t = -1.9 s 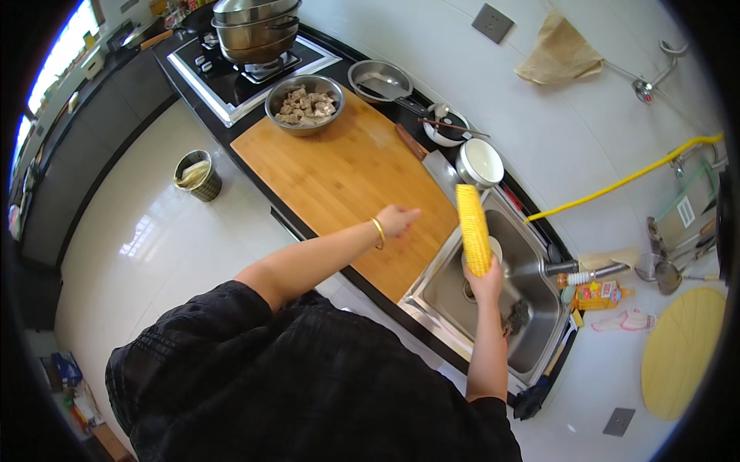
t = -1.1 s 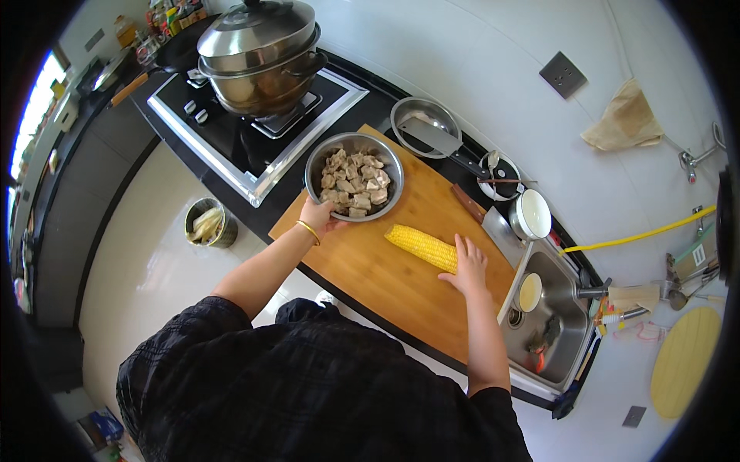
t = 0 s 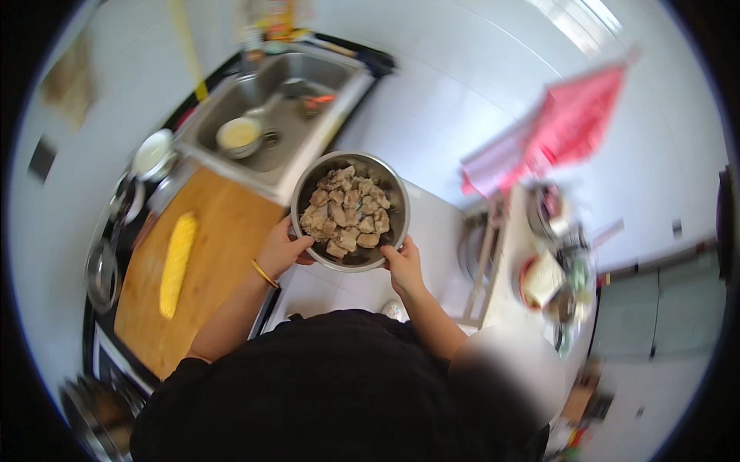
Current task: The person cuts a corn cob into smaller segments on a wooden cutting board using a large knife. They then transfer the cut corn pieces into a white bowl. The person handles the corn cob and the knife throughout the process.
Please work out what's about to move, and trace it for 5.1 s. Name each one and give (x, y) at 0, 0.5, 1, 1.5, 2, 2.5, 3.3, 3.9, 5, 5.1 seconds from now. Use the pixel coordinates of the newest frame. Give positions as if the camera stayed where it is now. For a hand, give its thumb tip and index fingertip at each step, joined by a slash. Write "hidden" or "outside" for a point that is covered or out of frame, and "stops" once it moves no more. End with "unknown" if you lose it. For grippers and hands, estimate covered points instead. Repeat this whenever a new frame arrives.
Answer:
yellow corn cob: (178, 264) (178, 264) (178, 264) (178, 264) (178, 264) (178, 264) (180, 307) (186, 294) stops
steel bowl of meat chunks: (349, 211) (501, 299) (498, 327) (504, 304) (517, 309) hidden hidden hidden hidden hidden
cleaver with wooden handle: (162, 199) (162, 199) (162, 199) (162, 199) (162, 199) (162, 199) (162, 199) (176, 205) (173, 254) (174, 251)
left hand: (312, 239)/(308, 220) (484, 281)/(479, 273) (504, 275)/(497, 277) (507, 237)/(506, 237) (415, 241)/(412, 234) (193, 304)/(174, 298) (203, 319)/(187, 322) (187, 296)/(183, 285) (202, 317)/(175, 301) (203, 316)/(176, 300)
right hand: (382, 247)/(385, 231) (484, 324)/(489, 318) (473, 342)/(477, 343) (483, 319)/(487, 320) (486, 272)/(477, 276) (252, 229)/(253, 227) (152, 220)/(164, 225) (178, 215)/(184, 216) (203, 251)/(214, 245) (204, 250)/(216, 243)

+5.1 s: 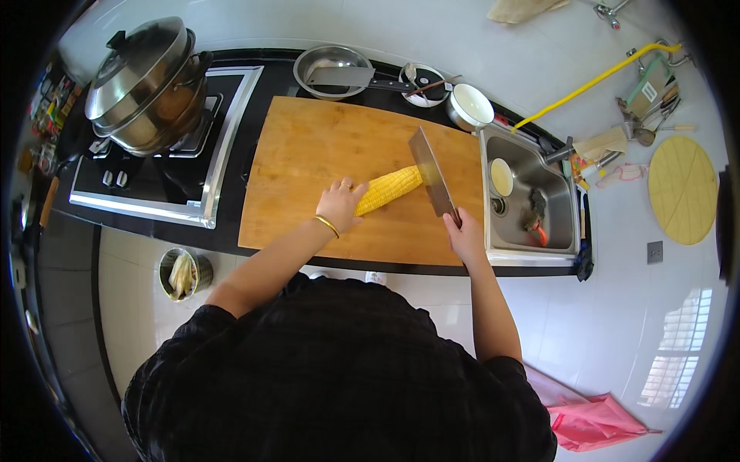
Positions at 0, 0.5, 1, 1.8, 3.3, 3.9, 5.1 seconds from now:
yellow corn cob: (372, 196) (381, 199) (382, 208) (379, 210) (385, 206) (379, 203) (374, 212)
cleaver with wooden handle: (437, 185) (453, 192) (453, 188) (442, 180) (434, 185) (451, 187) (438, 192)
left hand: (358, 219)/(364, 183) (394, 211)/(398, 182) (394, 219)/(401, 193) (395, 217)/(403, 188) (397, 219)/(402, 190) (378, 222)/(375, 187) (388, 222)/(377, 195)
right hand: (445, 217)/(452, 225) (458, 219)/(462, 220) (460, 219)/(462, 220) (441, 202)/(447, 205) (436, 216)/(440, 222) (446, 222)/(451, 229) (447, 223)/(450, 227)

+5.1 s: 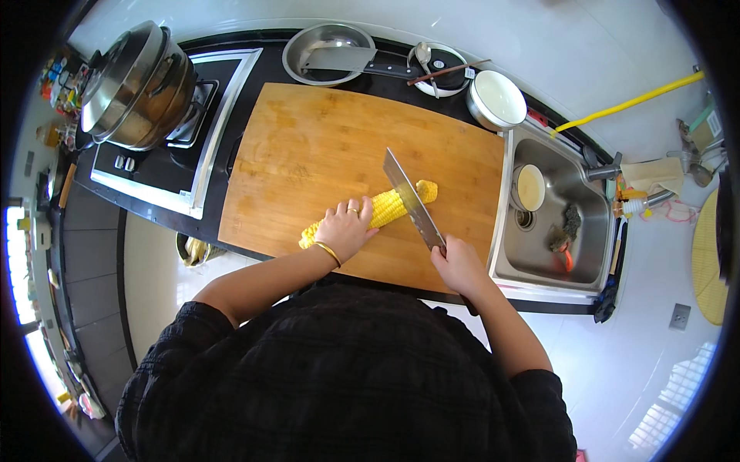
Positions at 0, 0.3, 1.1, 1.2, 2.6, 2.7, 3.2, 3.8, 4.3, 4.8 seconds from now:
yellow corn cob: (360, 217) (360, 216) (372, 217) (371, 218) (373, 213) (371, 213) (371, 206) (370, 223) (366, 211) (344, 210)
cleaver with wooden handle: (421, 214) (415, 201) (428, 210) (430, 210) (435, 216) (430, 214) (430, 204) (429, 220) (415, 201) (400, 209)
left hand: (373, 231)/(364, 199) (376, 227)/(366, 196) (388, 227)/(374, 199) (390, 228)/(379, 198) (394, 220)/(383, 198) (394, 217)/(381, 198) (387, 211)/(373, 185) (385, 237)/(382, 204) (383, 221)/(373, 191) (358, 225)/(345, 187)
right hand: (434, 247)/(440, 250) (423, 230)/(430, 235) (437, 235)/(443, 246) (440, 234)/(445, 246) (441, 244)/(449, 258) (440, 244)/(448, 258) (438, 233)/(442, 244) (437, 245)/(444, 259) (423, 230)/(426, 239) (408, 238)/(418, 243)

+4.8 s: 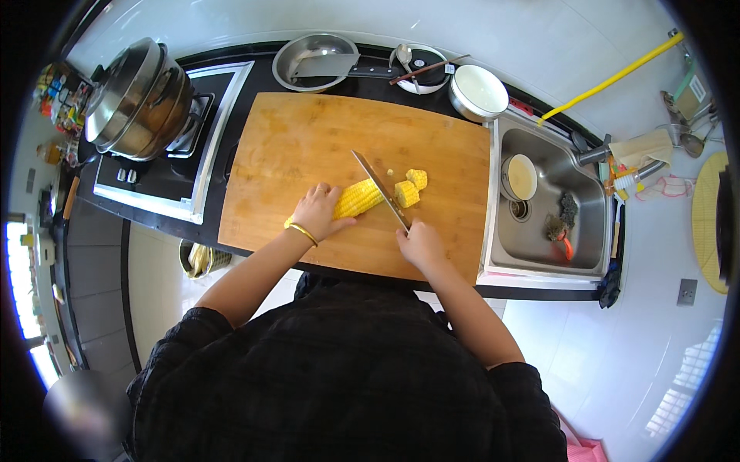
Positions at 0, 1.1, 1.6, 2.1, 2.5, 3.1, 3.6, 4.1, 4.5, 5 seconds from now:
yellow corn cob: (336, 207) (354, 211) (352, 213) (351, 210) (349, 207) (352, 216) (352, 207) stops
cleaver with wooden handle: (391, 203) (405, 205) (394, 192) (402, 201) (397, 196) (400, 201) (396, 191) (393, 193) (392, 191) (391, 187)
left hand: (351, 221)/(336, 185) (368, 220)/(349, 200) (369, 222)/(351, 203) (366, 214)/(347, 204) (365, 210)/(345, 200) (368, 224)/(359, 196) (365, 213)/(354, 184) (359, 229)/(351, 193) (358, 223)/(348, 189) (360, 222)/(349, 191)
right hand: (401, 231)/(411, 235) (419, 227)/(430, 239) (408, 212)/(418, 227) (418, 222)/(428, 238) (411, 219)/(422, 228) (414, 223)/(418, 232) (407, 215)/(414, 227) (404, 214)/(414, 227) (403, 216)/(414, 228) (402, 209)/(408, 219)

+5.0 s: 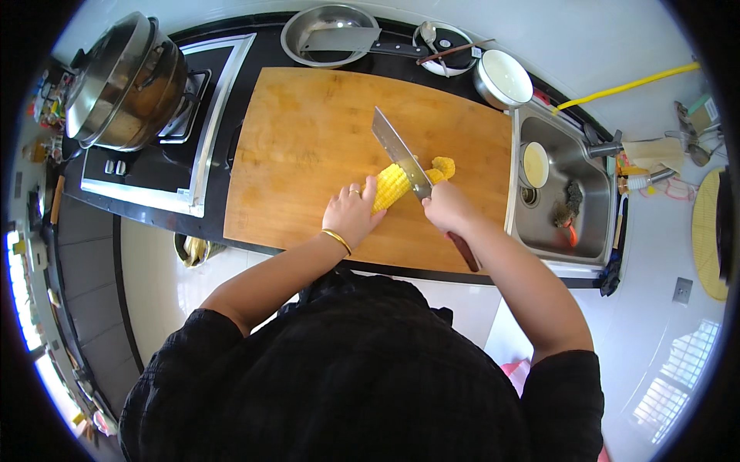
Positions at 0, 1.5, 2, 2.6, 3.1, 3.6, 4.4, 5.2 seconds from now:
cleaver with wooden handle: (416, 177) (435, 194) (439, 192) (435, 189) (418, 170) (428, 185) (415, 175) (412, 178)
left hand: (381, 212)/(369, 178) (383, 203)/(366, 172) (362, 225)/(352, 197) (385, 200)/(380, 182) (386, 198)/(379, 181) (388, 203)/(383, 185) (385, 197)/(381, 182) (439, 143)/(437, 115)
right hand: (428, 200)/(434, 211) (449, 225)/(461, 241) (455, 220)/(463, 227) (451, 214)/(459, 220) (433, 191)/(443, 203) (438, 205)/(447, 217) (427, 201)/(431, 208) (424, 207)/(426, 211)

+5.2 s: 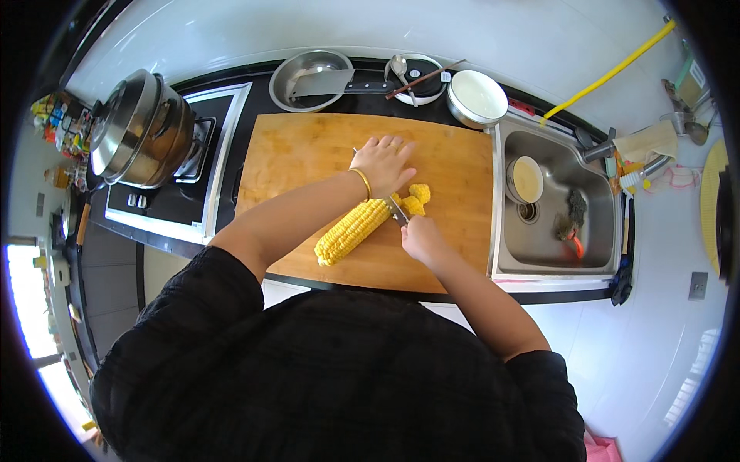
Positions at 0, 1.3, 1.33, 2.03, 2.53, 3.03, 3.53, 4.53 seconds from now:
yellow corn cob: (354, 229) (354, 229) (354, 229) (354, 229) (354, 229) (337, 229) (347, 228) (354, 231)
cleaver with wooden handle: (393, 206) (435, 202) (440, 202) (455, 247) (447, 213) (434, 237) (461, 206) (460, 237)
round corn segment: hidden (396, 196) (396, 196) (387, 243) (406, 230) (412, 220) stops
left hand: (412, 170)/(410, 143) (375, 215)/(362, 178) (382, 212)/(371, 177) (392, 250)/(383, 221) (410, 236)/(396, 211) (349, 232)/(330, 207) (382, 222)/(371, 197) (439, 183)/(433, 175)
right hand: (406, 232)/(410, 235) (440, 236)/(443, 242) (444, 236)/(447, 242) (478, 271)/(485, 274) (465, 235)/(476, 242) (459, 259)/(469, 264) (470, 238)/(475, 250) (479, 259)/(485, 265)

